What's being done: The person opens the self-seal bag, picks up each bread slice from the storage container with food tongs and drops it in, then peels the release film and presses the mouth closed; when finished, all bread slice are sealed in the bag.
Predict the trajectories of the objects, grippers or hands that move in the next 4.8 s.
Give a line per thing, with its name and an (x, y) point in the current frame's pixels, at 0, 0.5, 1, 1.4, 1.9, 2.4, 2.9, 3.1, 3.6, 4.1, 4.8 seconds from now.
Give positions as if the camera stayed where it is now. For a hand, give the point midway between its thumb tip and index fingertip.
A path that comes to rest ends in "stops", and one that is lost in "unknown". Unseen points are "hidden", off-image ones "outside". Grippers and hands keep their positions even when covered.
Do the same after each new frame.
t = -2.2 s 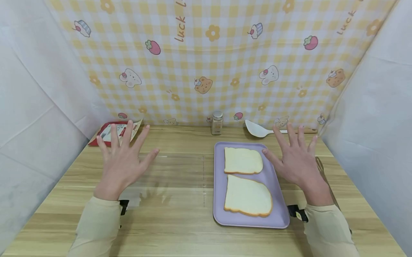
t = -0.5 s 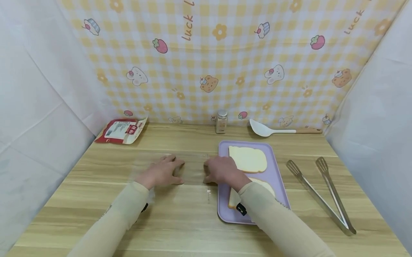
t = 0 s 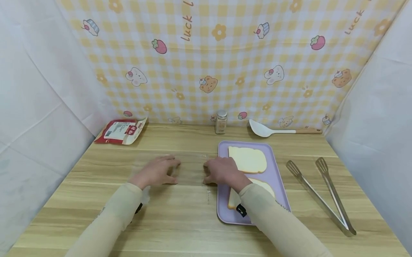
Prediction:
clear plastic self-seal bag: (172, 178) (173, 176) (174, 176) (173, 176) (171, 176) (170, 176) (172, 176) (172, 174) (171, 170) stops
left hand: (177, 173) (176, 172) (172, 173) (173, 174) (174, 170) (174, 171) (173, 165) (173, 163) (167, 156) (162, 154) (166, 162)

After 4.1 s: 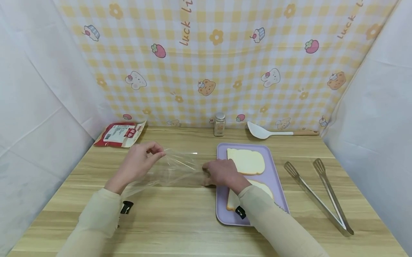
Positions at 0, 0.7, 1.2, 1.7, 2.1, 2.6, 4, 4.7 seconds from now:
metal food tongs: (324, 197) (324, 197) (324, 197) (324, 197) (324, 197) (324, 197) (320, 184) (312, 185)
left hand: (161, 155) (165, 164) (164, 166) stops
right hand: (201, 180) (203, 179) (201, 176) (206, 166) (249, 150) (321, 167) (324, 187) (309, 189)

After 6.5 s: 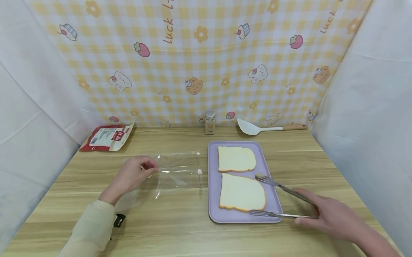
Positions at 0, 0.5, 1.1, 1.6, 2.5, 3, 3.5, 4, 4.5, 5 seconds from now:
metal food tongs: (289, 204) (280, 199) (279, 199) (280, 201) (280, 195) (268, 176) (255, 174) (250, 173) (246, 173) (245, 171)
slice of white bread: (241, 193) (241, 193) (241, 192) (242, 192) (242, 184) (231, 167) (219, 170) (213, 172) (209, 175) (208, 172)
right hand: (293, 208) (281, 202) (283, 205) (283, 208) (284, 200) (272, 181) (260, 177) (252, 176) (248, 176) (247, 173)

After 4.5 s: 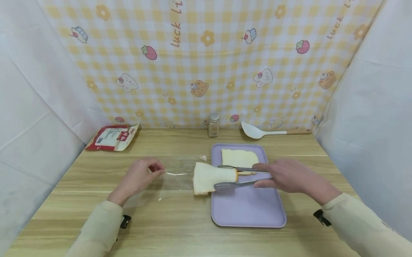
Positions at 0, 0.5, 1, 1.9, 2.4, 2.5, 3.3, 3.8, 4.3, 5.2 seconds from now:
metal food tongs: (250, 176) (249, 174) (248, 175) (242, 175) (230, 174) (229, 174) (227, 176) (225, 177) (223, 175) (217, 175)
slice of white bread: (213, 177) (212, 174) (212, 175) (204, 177) (194, 176) (193, 176) (190, 179) (188, 182) (186, 176) (179, 178)
right hand: (252, 180) (251, 177) (251, 177) (243, 176) (232, 176) (231, 176) (227, 177) (225, 179) (224, 177) (217, 178)

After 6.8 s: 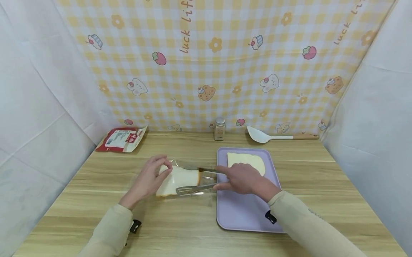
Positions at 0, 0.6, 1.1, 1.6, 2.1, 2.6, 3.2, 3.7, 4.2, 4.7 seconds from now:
metal food tongs: (212, 179) (209, 178) (205, 177) (203, 177) (201, 178) (198, 178) (199, 180) (201, 181) (201, 181) (209, 180)
slice of white bread: (176, 181) (173, 179) (170, 180) stops
right hand: (212, 180) (210, 180) (206, 180) (204, 179) (202, 180) (199, 181) (200, 183) (203, 182) (203, 182) (211, 182)

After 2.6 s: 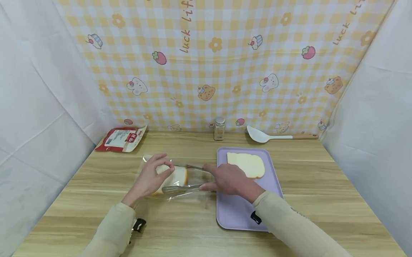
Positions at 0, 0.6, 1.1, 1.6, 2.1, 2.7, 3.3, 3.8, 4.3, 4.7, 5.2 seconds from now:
metal food tongs: (198, 178) (199, 180) (201, 181) (201, 181) (208, 179) (222, 177) (250, 178) (276, 171) (282, 171) (283, 170) (280, 171)
right hand: (199, 180) (200, 183) (202, 182) (203, 182) (211, 182) (223, 180) (251, 181) (279, 175) (286, 175) (287, 173) (283, 173)

